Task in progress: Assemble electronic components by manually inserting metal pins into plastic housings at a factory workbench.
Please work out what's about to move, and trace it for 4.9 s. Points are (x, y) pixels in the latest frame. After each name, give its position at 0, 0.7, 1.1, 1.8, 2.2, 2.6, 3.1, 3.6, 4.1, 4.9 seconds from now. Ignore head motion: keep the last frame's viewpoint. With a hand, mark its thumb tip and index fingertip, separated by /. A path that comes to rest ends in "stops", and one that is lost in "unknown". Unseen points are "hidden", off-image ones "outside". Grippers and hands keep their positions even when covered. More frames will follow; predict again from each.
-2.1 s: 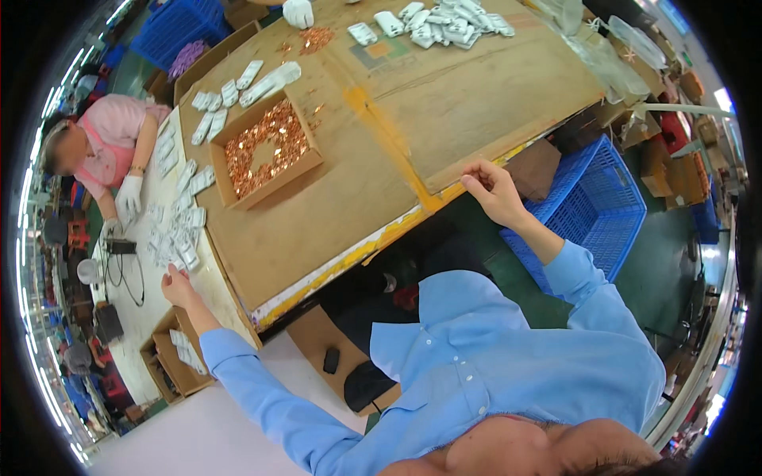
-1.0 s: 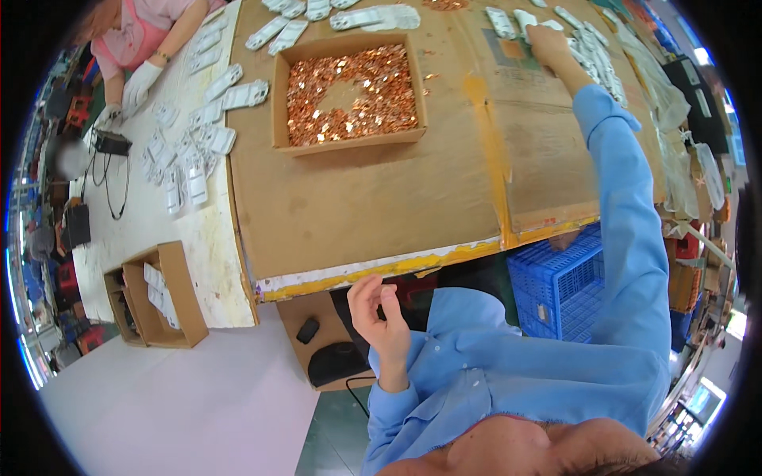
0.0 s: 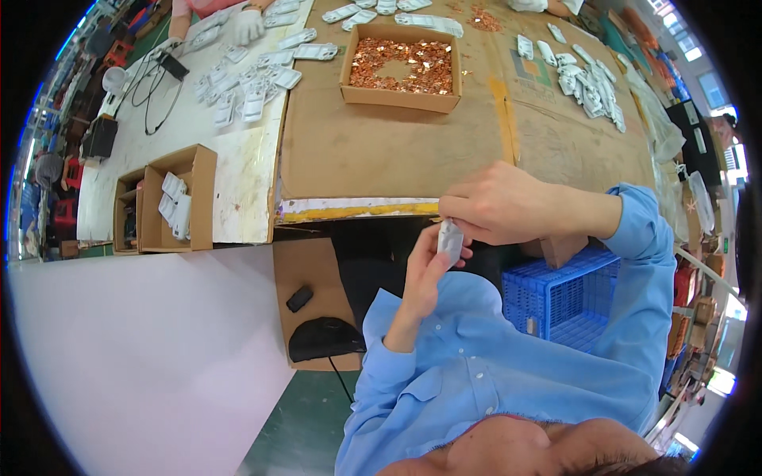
white plastic housing: (450, 240) (413, 240) (408, 240) (399, 237) (427, 244) (448, 259) (451, 272) stops
left hand: (449, 252)/(454, 224) (405, 243)/(411, 230) (399, 242)/(405, 230) (400, 244)/(398, 225) (439, 263)/(435, 231) (466, 281)/(465, 249) (467, 284)/(472, 268) (464, 277)/(466, 271) stops
right hand: (462, 222)/(463, 213) (417, 55)/(413, 52) (419, 58)/(416, 56) (412, 71)/(413, 70) (460, 241)/(459, 238) (476, 267)/(476, 261) (483, 271)/(495, 261) (474, 275)/(481, 267) stops

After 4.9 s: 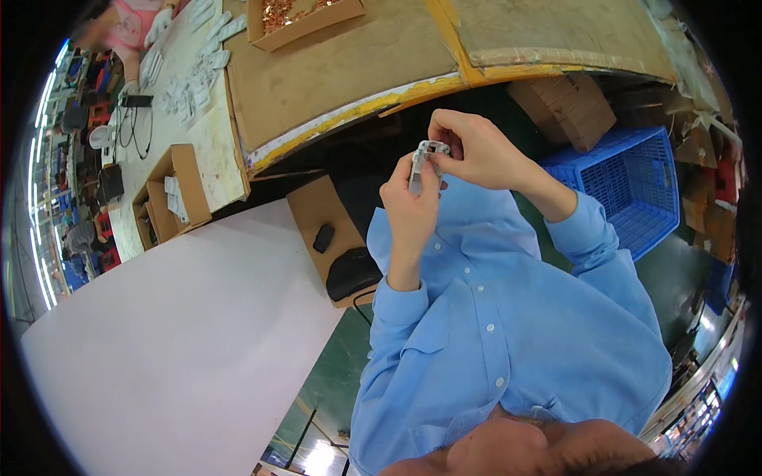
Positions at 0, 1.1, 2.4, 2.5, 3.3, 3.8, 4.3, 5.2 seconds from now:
white plastic housing: (425, 164) (410, 158) hidden hidden hidden hidden hidden hidden
white plastic housing: hidden hidden hidden hidden hidden outside (348, 151) (331, 161)
left hand: (430, 161)/(433, 155) (409, 168)/(408, 162) (199, 122)/(191, 123) (224, 127)/(216, 125) (304, 149)/(299, 141) (336, 141)/(330, 128) (367, 152)/(372, 143) (358, 163)/(360, 154)
right hand: (436, 157)/(444, 143) (418, 142)/(425, 128) outside outside outside outside (339, 82)/(337, 76) outside

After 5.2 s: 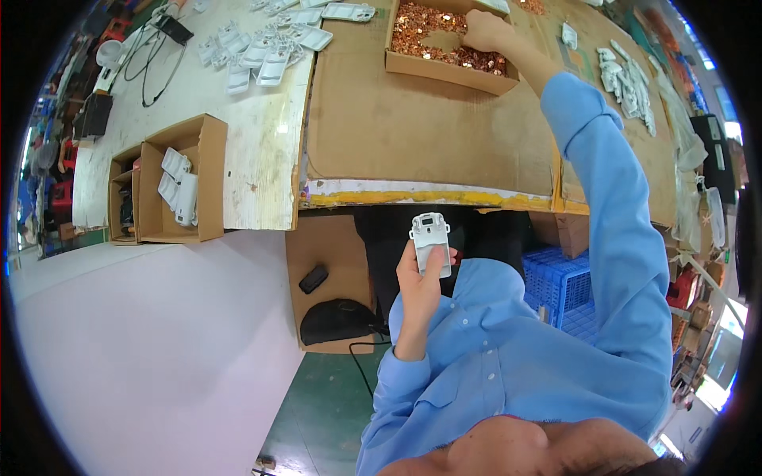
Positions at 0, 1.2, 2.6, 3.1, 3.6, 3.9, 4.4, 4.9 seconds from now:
white plastic housing: (431, 243) (498, 272) (507, 276) (509, 276) (511, 274) (505, 274) (503, 269) (494, 265)
left hand: (439, 246)/(439, 235) (502, 283)/(496, 251) (511, 277)/(507, 265) (510, 273)/(507, 266) (512, 271)/(509, 265) (507, 271)/(505, 267) (506, 267)/(501, 262) (505, 263)/(497, 259)
right hand: (469, 36)/(472, 26) (535, 278)/(533, 270) (517, 275)/(525, 261) (522, 273)/(527, 262) (523, 272)/(530, 264) (515, 271)/(524, 264) (512, 270)/(519, 259) (502, 264)/(508, 252)

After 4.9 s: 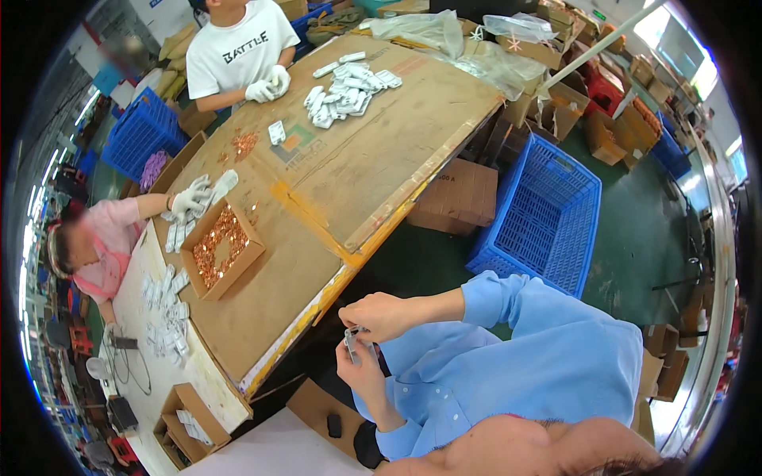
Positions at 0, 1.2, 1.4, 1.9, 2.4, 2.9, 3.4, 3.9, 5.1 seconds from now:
white plastic housing: (355, 343) (358, 337) (356, 335) (324, 336) (216, 346) (183, 358) hidden hidden hidden
left hand: (356, 336)/(358, 336) (357, 333)/(359, 332) (359, 340)/(356, 338) (326, 343)/(327, 342) (216, 351)/(222, 353) (185, 350)/(178, 364) (267, 331)/(246, 327) (272, 328)/(248, 325) (278, 330)/(253, 326)
right hand: (361, 336)/(357, 325) (358, 330)/(355, 320) (351, 322)/(346, 312) (324, 269)/(333, 259) (330, 210)/(346, 215) (329, 223)/(343, 224) (322, 222)/(337, 223) (321, 224)/(333, 223) (335, 96)/(334, 95)

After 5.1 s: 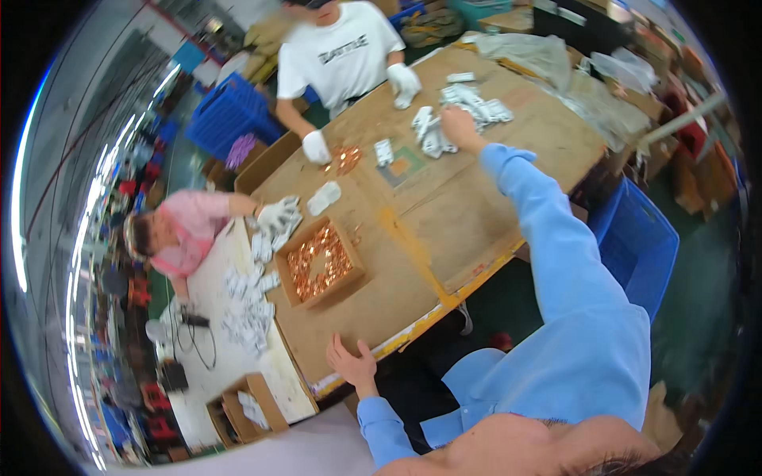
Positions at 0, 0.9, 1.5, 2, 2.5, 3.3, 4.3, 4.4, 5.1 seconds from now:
white plastic housing: hidden (391, 285) (396, 288) (410, 302) (417, 300) (404, 296) (404, 296) (413, 288) (405, 292)
left hand: (360, 342)/(337, 335) (354, 324)/(332, 319) (400, 303)/(380, 284) (405, 312)/(397, 299) (411, 309)/(403, 300) (406, 306)/(394, 300) (405, 306)/(393, 298) (413, 299)/(401, 291) (408, 303)/(397, 296)
right hand: (445, 119)/(444, 116) (398, 285)/(405, 276) (410, 287)/(414, 280) (418, 298)/(415, 286) (420, 298)/(415, 285) (330, 249)/(334, 246) (318, 271)/(324, 259) (329, 255)/(336, 244) (339, 253)/(333, 251)

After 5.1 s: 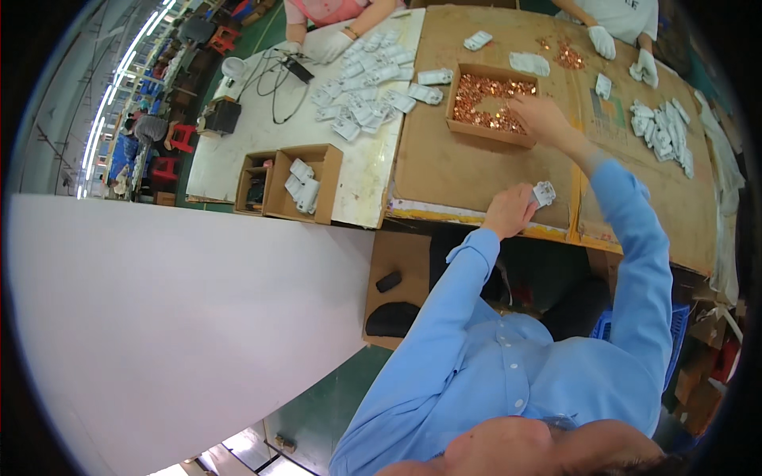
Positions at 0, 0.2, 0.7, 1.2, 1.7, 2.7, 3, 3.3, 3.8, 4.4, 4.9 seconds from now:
white plastic housing: (542, 195) (545, 194) (550, 224) (555, 313) (576, 335) (572, 305) (567, 303) (567, 302) (565, 303) (569, 299) (563, 295)
left hand: (537, 205)/(532, 192) (538, 203)/(533, 190) (544, 226)/(541, 218) (554, 326)/(564, 305) (570, 341)/(583, 326) (573, 302)/(572, 298) (569, 298)/(567, 295) (569, 298)/(566, 296) (565, 300)/(564, 298) (572, 300)/(570, 293) (567, 296)/(565, 289)
right hand: (522, 116)/(518, 110) (551, 155)/(553, 154) (580, 289)/(579, 292) (565, 334)/(569, 336) (583, 342)/(588, 344) (581, 308)/(587, 306) (578, 303)/(584, 304) (577, 303)/(583, 306) (575, 307)/(580, 309) (579, 304)/(583, 300) (571, 300)/(576, 294)

